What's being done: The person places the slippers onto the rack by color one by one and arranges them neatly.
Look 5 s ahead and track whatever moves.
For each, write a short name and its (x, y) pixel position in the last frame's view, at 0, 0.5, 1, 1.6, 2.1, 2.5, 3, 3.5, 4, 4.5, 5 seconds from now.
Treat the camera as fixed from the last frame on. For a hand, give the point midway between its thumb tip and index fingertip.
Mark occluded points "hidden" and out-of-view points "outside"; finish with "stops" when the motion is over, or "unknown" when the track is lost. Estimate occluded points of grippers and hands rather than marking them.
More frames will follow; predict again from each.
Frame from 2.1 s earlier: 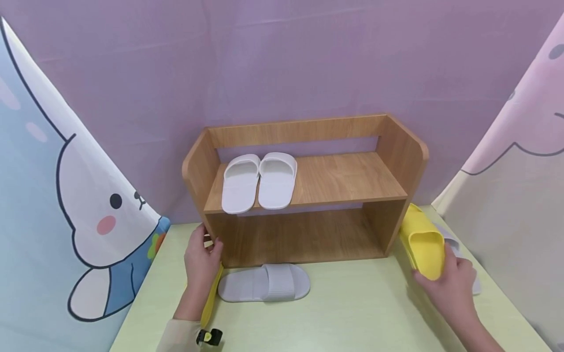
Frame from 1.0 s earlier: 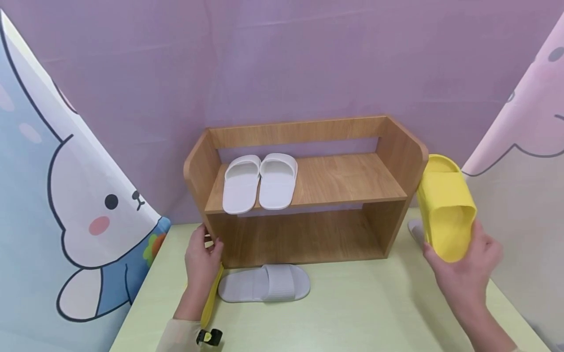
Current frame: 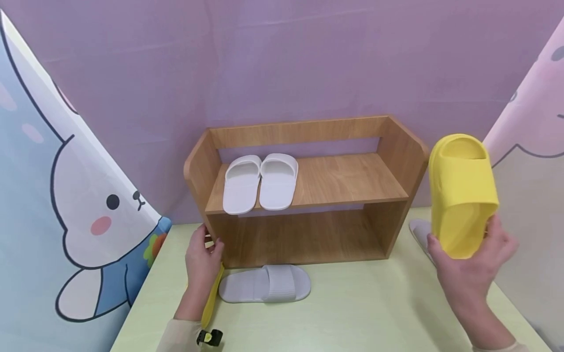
yellow slipper: (462, 197) (426, 198) (403, 195) (377, 181) (364, 173) (361, 172) (361, 175) (365, 171) stops
right hand: (458, 224) (432, 227) (413, 223) (389, 206) (374, 193) (371, 190) (370, 188) (374, 184) stops

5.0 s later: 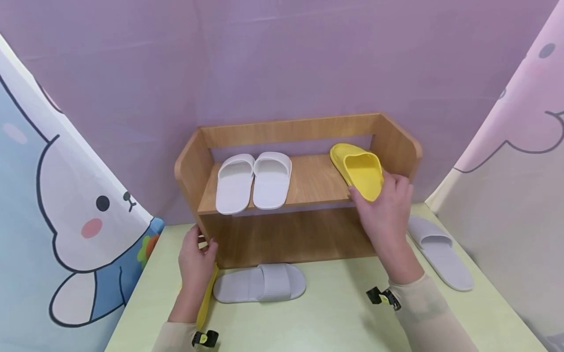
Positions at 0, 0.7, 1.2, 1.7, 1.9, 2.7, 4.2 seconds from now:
right hand: (365, 181) (365, 180) (388, 187) (414, 206) (407, 211) (391, 221) (390, 225)

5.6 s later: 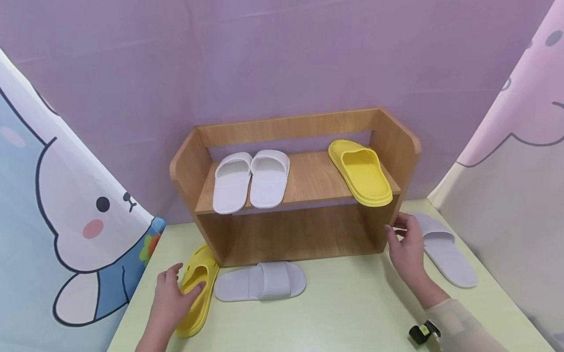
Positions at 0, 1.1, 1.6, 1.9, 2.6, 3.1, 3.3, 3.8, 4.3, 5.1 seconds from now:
yellow slipper: (198, 289) (196, 286) (190, 272) (185, 260) (180, 249) (173, 240) (169, 237) (156, 231) (145, 227) (184, 218)
left hand: (190, 274) (192, 298) (183, 287) (178, 280) (175, 270) (168, 262) (164, 259) (151, 257) (141, 256) (175, 246)

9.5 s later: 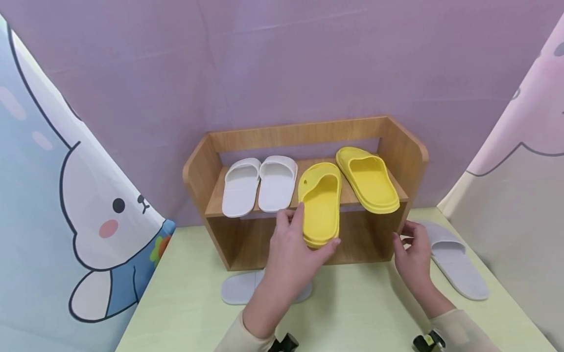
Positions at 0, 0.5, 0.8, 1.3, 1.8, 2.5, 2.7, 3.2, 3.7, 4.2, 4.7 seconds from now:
yellow slipper: (320, 203) (322, 195) (323, 192) (324, 187) (324, 185) (326, 184) stops
left hand: (321, 221) (323, 214) (324, 209) (325, 204) (326, 202) (328, 201) (328, 203) (328, 206) (320, 221) (303, 241) (276, 265)

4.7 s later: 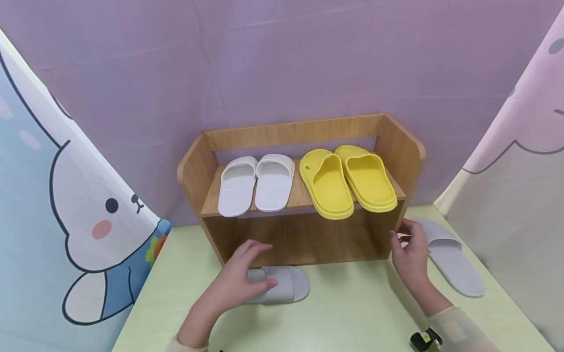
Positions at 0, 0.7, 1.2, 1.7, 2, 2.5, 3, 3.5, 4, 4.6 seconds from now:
gray slipper: (264, 286) (264, 286) (264, 286) (264, 284) (264, 284) (265, 284) (266, 286) (267, 287) (267, 281) (267, 256)
left hand: (273, 265) (253, 282) (245, 286) (242, 290) (241, 289) (241, 290) (242, 292) (242, 294) (243, 290) (246, 274)

